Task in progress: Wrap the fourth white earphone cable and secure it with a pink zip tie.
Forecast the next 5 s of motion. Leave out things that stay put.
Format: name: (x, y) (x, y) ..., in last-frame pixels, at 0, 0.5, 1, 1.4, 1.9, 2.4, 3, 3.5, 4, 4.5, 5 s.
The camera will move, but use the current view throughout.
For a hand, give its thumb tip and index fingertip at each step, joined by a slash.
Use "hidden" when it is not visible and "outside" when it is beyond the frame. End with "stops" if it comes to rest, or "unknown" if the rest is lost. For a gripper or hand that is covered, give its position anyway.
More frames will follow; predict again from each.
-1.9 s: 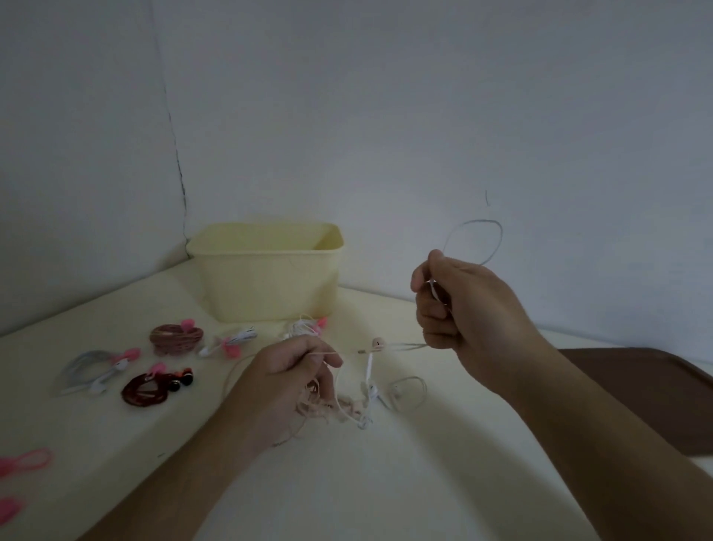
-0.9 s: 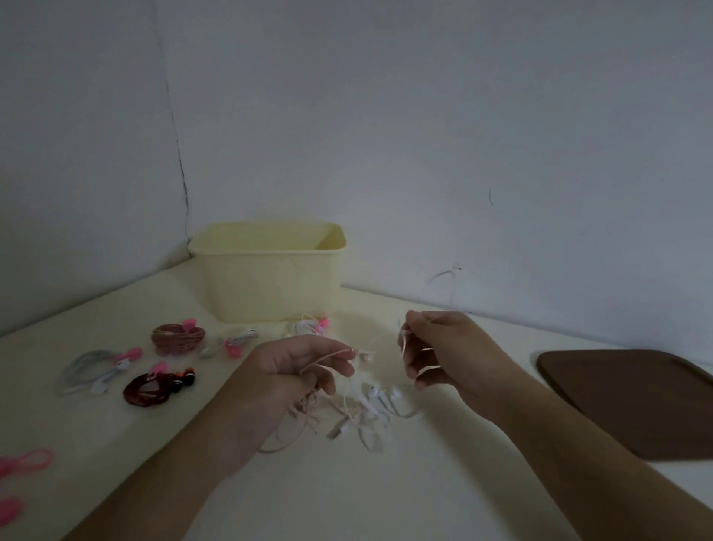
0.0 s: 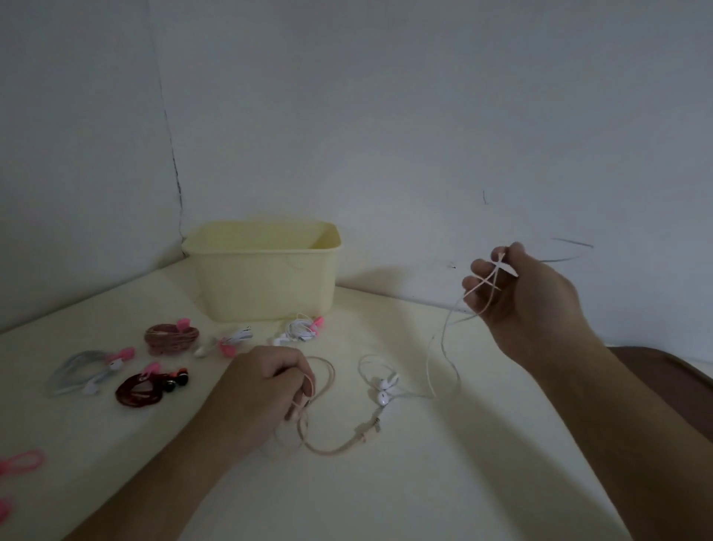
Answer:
white earphones: (448, 329) (401, 362) (380, 376) (403, 350) (325, 382) (354, 385) (307, 364) (278, 353) (287, 370) (275, 363) (286, 369)
pale pink earphones: (312, 411) (280, 427) stops
left hand: (295, 379)/(311, 396) (321, 349)/(332, 343) (352, 371)/(346, 332) (274, 327)/(294, 329) (266, 315)/(260, 336) (312, 327)/(325, 309) (236, 315)/(252, 331) (287, 315)/(289, 275) (267, 320)/(291, 321) (253, 303)/(269, 279) (273, 332)/(300, 328)
right hand: (509, 245)/(493, 260) (398, 308)/(389, 315) (352, 346)/(337, 347) (456, 238)/(444, 268) (457, 293)/(458, 298) (354, 324)/(338, 344) (413, 282)/(411, 293) (280, 313)/(259, 314) (304, 313)/(297, 328) (287, 318)/(281, 346) (300, 312)/(302, 323)

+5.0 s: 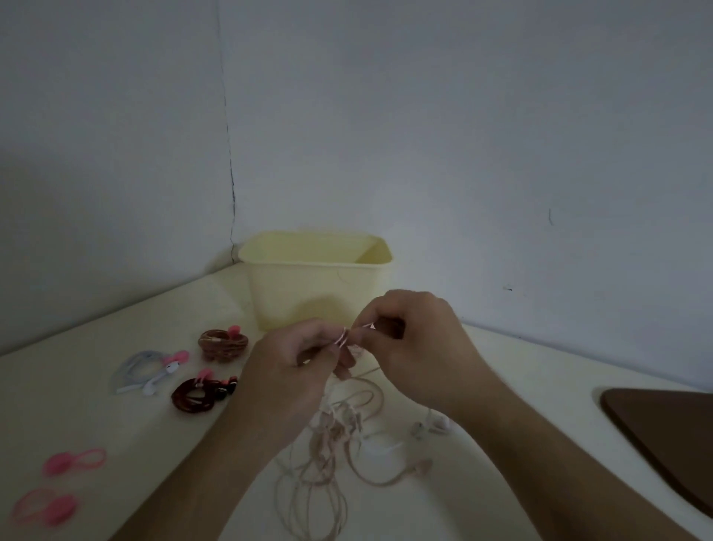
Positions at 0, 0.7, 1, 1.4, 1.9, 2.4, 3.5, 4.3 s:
white earphones: (340, 390) (326, 392) (345, 400) (324, 366) (344, 388) (342, 374) (332, 336) (326, 337)
left hand: (327, 349)/(356, 348) (316, 321)/(327, 306) (345, 351)/(364, 359) (305, 309)/(322, 297) (347, 343)/(370, 349) (336, 341)/(360, 349) (326, 328)/(347, 317) (320, 315)/(341, 318)
right hand: (356, 331)/(358, 343) (331, 343)/(337, 367) (356, 325)/(367, 340) (338, 349)/(337, 375) (359, 323)/(363, 351) (354, 329)/(365, 353) (352, 336)/(358, 370) (357, 340)/(353, 371)

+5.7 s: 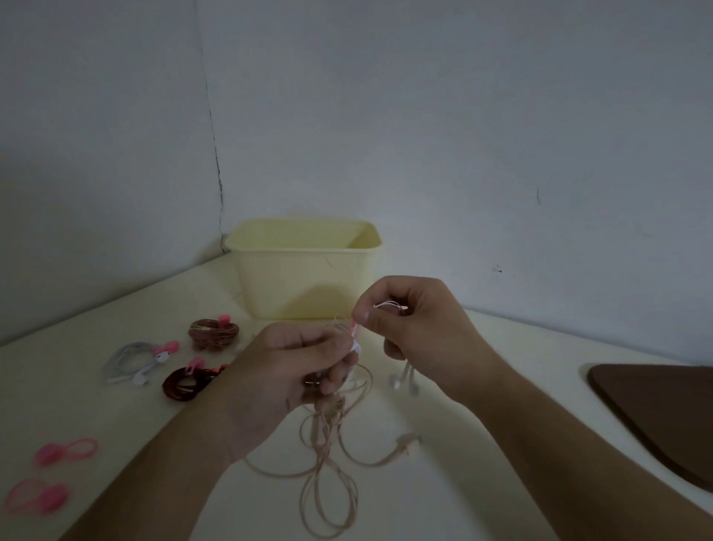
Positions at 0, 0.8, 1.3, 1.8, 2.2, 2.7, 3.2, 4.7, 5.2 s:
white earphones: (359, 344) (346, 347) (335, 335) (337, 345) (344, 349) (343, 348) (338, 339) hidden hidden
pink zip tie: (65, 452) (65, 452) (65, 452) (65, 452) (65, 452) (65, 452) (65, 452) (65, 452) (157, 379)
left hand: (350, 341)/(353, 366) (352, 333)/(358, 356) (330, 335)/(347, 347) (335, 346)/(356, 350) (335, 349)/(356, 355) (329, 336)/(348, 340) (328, 333)/(333, 322) unknown
right hand: (363, 313)/(366, 324) (354, 323)/(357, 334) (338, 326)/(328, 334) (340, 336)/(347, 342) (340, 341)/(351, 343) (342, 338)/(351, 340) (347, 328)/(356, 338) (54, 422)/(33, 415) (21, 488)/(60, 438)

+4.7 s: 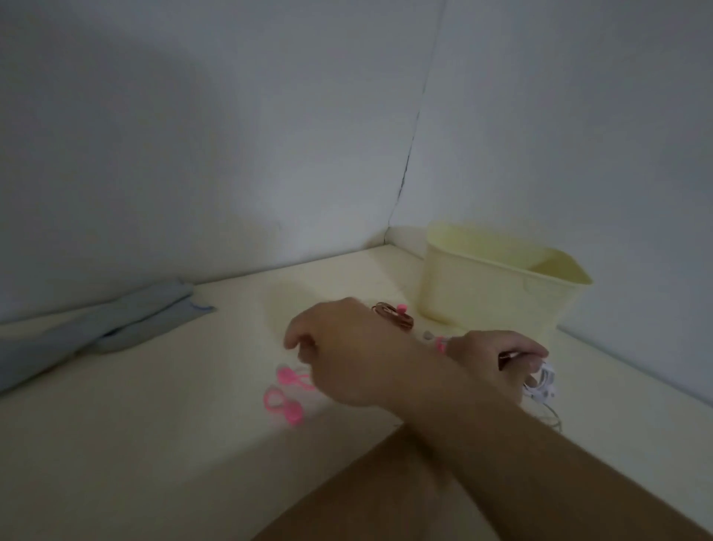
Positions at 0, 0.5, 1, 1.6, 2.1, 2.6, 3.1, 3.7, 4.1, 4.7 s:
white earphones: hidden hidden (539, 364) (537, 367) (540, 375) (542, 373) (543, 371) (554, 384) stops
pink zip tie: (296, 378) (393, 351) (529, 312) (551, 363) (541, 378) hidden hidden (580, 400) (582, 402) (573, 387)
right hand: (308, 356)/(291, 344) (277, 396)/(301, 368) (527, 296)/(531, 302) (558, 357)/(566, 360) (560, 363)/(552, 378) (549, 358)/(561, 376) (553, 362)/(556, 377) (555, 363)/(555, 389) (558, 361)/(555, 384) (571, 369)/(559, 373)

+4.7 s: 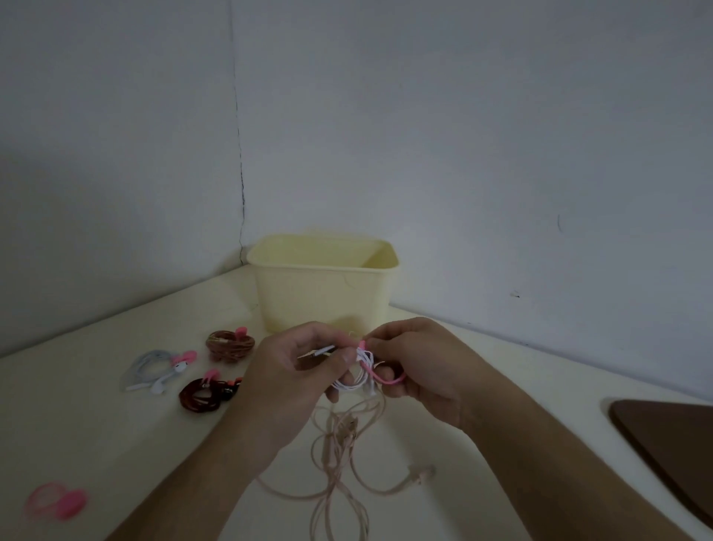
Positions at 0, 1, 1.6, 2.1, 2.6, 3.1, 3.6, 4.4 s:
white earphones: (350, 369) (359, 388) (350, 362) (339, 362) (337, 358) (341, 368) (347, 370) (342, 350)
pink zip tie: (377, 367) (362, 354) (349, 334) (348, 337) (343, 331) (343, 339) (348, 341) (339, 335)
left hand: (349, 355)/(355, 352) (354, 370)/(368, 368) (344, 345)/(353, 344) (340, 346)/(350, 337) (338, 342)/(348, 332) (338, 346)/(349, 335) (342, 349)/(356, 336) (337, 344)/(348, 335)
right hand: (372, 351)/(360, 358) (393, 362)/(367, 344) (349, 349)/(344, 350) (344, 369)/(335, 368) (343, 357)/(341, 335) (346, 372)/(329, 349) (360, 377)/(337, 365) (323, 380)/(327, 348)

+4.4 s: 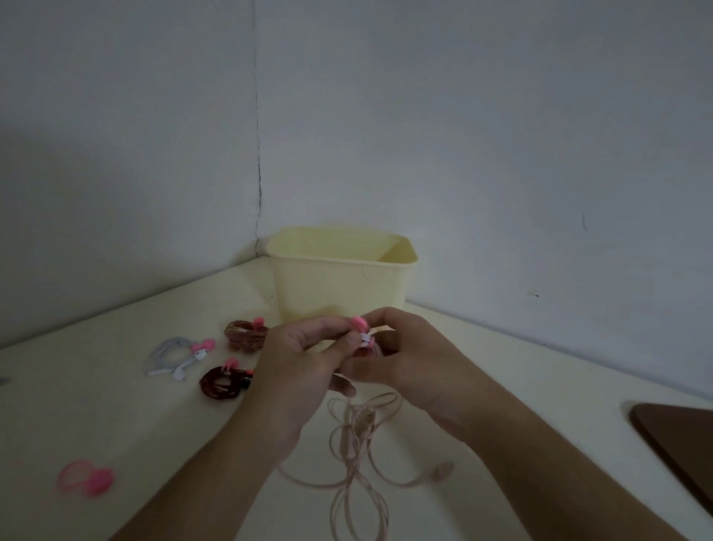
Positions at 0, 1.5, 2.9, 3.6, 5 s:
white earphones: (363, 342) (352, 350) (348, 352) (349, 350) (366, 359)
pink zip tie: (361, 328) (354, 326) (347, 323) (344, 322) (370, 333)
left hand: (358, 336)/(369, 328) (345, 330)/(353, 321) (342, 326)/(353, 323) (339, 323)/(351, 329) (359, 342)/(370, 350)
right hand: (344, 371)/(348, 340) (378, 339)/(374, 340) (367, 339)/(366, 350) (370, 336)/(370, 334) (373, 341)/(373, 331)

